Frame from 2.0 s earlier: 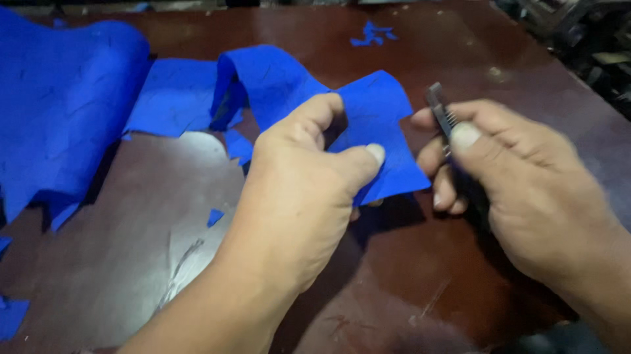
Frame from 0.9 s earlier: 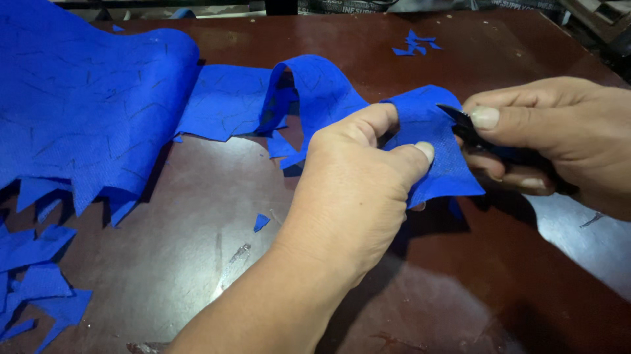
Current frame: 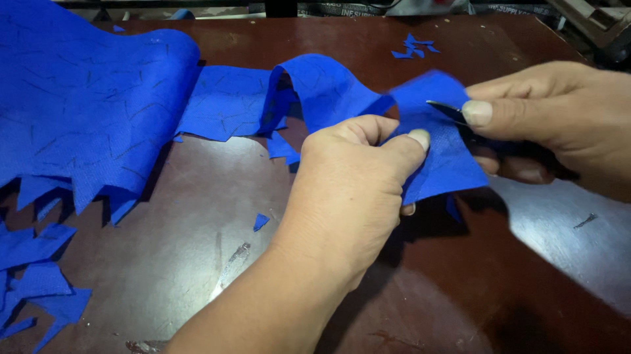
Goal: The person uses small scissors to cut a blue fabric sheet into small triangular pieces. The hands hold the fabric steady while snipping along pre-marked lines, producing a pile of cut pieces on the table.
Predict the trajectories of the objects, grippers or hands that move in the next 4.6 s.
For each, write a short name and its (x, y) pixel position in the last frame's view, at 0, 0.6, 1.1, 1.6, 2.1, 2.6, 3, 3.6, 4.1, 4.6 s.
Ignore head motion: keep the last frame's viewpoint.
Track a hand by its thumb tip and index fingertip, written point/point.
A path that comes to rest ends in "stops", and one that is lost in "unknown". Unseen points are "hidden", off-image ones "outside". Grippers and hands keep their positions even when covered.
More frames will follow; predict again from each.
small black scissors: (483, 133) (483, 134) (474, 129) (478, 133) (533, 131) (539, 107) (492, 109) (493, 97) (490, 116) (489, 116)
small blue fabric piece: hidden hidden hidden (439, 160) (447, 87) (401, 91) (410, 94) (430, 94) (422, 91) (424, 105)
long blue fabric strip: (320, 88) (320, 92) (314, 90) (318, 88) (309, 76) stops
left hand: (426, 135)/(430, 150) (434, 148)/(435, 164) (416, 119)/(414, 144) (425, 132)/(421, 148) (427, 87)/(411, 89) (388, 78)/(368, 97) (402, 91)/(387, 81) (423, 82)/(410, 89) (407, 97)/(394, 99) (413, 114)/(403, 91)
right hand: (461, 112)/(473, 167) (452, 112)/(485, 162) (451, 106)/(476, 159) (449, 112)/(473, 161) (522, 92)/(491, 101) (509, 106)/(488, 97) (473, 70)/(448, 85) (446, 91)/(460, 88) (511, 63)/(458, 73) (463, 91)/(452, 80)

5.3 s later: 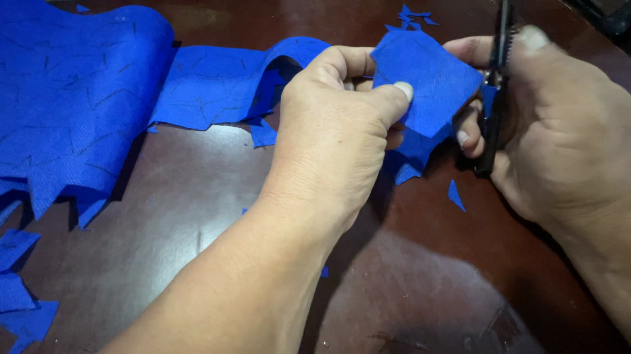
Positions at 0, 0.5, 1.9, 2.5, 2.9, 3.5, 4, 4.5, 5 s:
small black scissors: (495, 87) (488, 76) (473, 107) (466, 115) (501, 78) (486, 133) (479, 148) (471, 155) (469, 152)
small blue fabric piece: (426, 81) (426, 76) (390, 50) (390, 46) (430, 94) (398, 64) (401, 76) (397, 80) (400, 74)
left hand: (407, 87)/(396, 71) (408, 100)/(397, 77) (364, 49)/(362, 59) (370, 47)/(360, 66) (426, 73)/(421, 78) (389, 57)/(380, 63) (387, 59)/(381, 87) (384, 75)/(385, 80) (395, 60)/(386, 77)
right hand: (508, 31)/(452, 51) (437, 104)/(447, 61) (485, 52)/(439, 74) (459, 71)/(420, 93) (446, 90)/(463, 80) (472, 87)/(447, 117) (466, 95)/(446, 170) (455, 101)/(452, 184) (455, 104)/(435, 161)

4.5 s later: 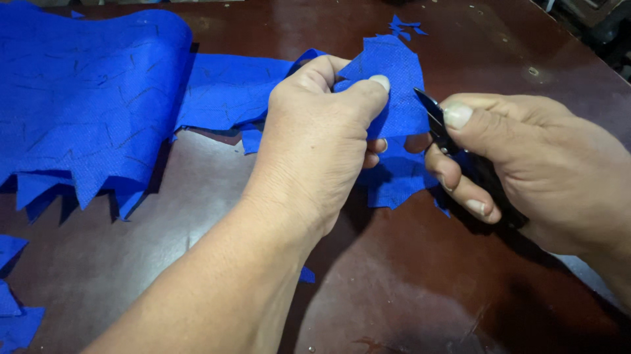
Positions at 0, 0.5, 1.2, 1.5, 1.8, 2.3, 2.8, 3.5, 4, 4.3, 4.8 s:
small black scissors: (458, 152) (457, 150) (457, 152) (457, 152) (460, 155) (462, 155) (457, 154) (439, 145) (446, 149) (447, 151) (449, 155)
small blue fabric piece: (392, 87) (395, 81) (397, 81) (397, 84) (400, 83) (407, 96) (406, 97) (398, 89) (401, 87) (394, 87) (397, 93)
left hand: (381, 82)/(382, 86) (390, 68)/(383, 84) (395, 65)/(386, 79) (395, 67)/(387, 78) (396, 68)/(383, 81) (411, 78)/(400, 101) (402, 73)/(388, 107) (393, 79)/(379, 100) (392, 68)/(381, 100) (391, 70)/(373, 101) (388, 74)/(382, 96)
right hand: (444, 105)/(442, 179) (444, 108)/(427, 158) (442, 104)/(424, 153) (441, 108)/(418, 148) (445, 107)/(417, 145) (439, 100)/(432, 152) (440, 98)/(438, 148) (427, 96)/(414, 142) (439, 98)/(417, 157) (441, 104)/(415, 154) (447, 112)/(413, 137)

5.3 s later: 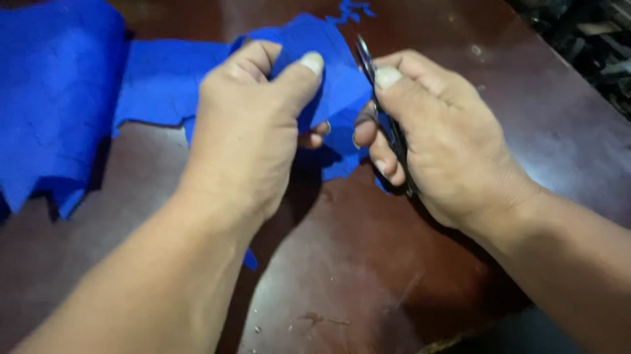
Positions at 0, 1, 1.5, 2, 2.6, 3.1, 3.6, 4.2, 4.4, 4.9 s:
small black scissors: (385, 118) (380, 130) (392, 133) (391, 135) (394, 136) (395, 135) (396, 132) (421, 89) (434, 90) (404, 121)
small blue fabric piece: (327, 71) (321, 64) (342, 75) (344, 81) (343, 82) (347, 88) (349, 90) (369, 124) (356, 106) (336, 76)
left hand: (321, 55)/(315, 75) (324, 60)/(316, 75) (341, 60)/(318, 94) (346, 66)/(323, 100) (352, 74)/(335, 104) (361, 80)/(352, 104) (367, 89)/(347, 116) (362, 116)/(350, 117) (365, 80)/(349, 87) (329, 64)/(309, 83)
right hand: (380, 70)/(355, 92) (370, 88)/(364, 144) (374, 85)/(372, 126) (368, 78)/(368, 115) (369, 76)/(366, 111) (376, 80)/(376, 117) (377, 79)/(377, 112) (382, 92)/(391, 76) (390, 85)/(409, 74) (397, 74)/(374, 144)

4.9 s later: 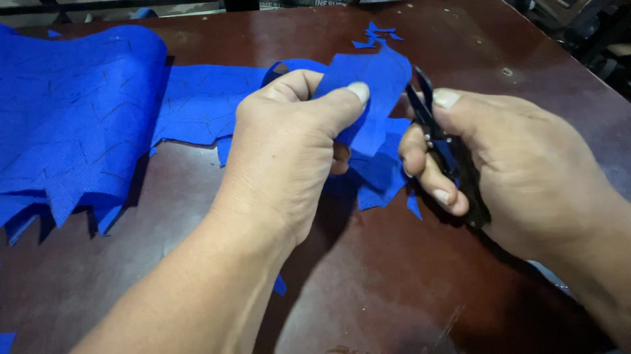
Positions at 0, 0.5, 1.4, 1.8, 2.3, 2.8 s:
small blue fabric piece: (371, 98) (374, 107) (375, 108) (379, 109) (379, 112) (386, 120)
left hand: (363, 86)/(344, 106) (367, 95)/(346, 115) (369, 93)/(347, 115) (372, 99)/(354, 118) (375, 101)/(356, 118) (383, 107)/(360, 123)
right hand: (433, 95)/(409, 166) (424, 103)/(403, 135) (425, 104)/(405, 132) (423, 102)/(418, 141) (421, 104)/(422, 142) (421, 105)/(419, 134)

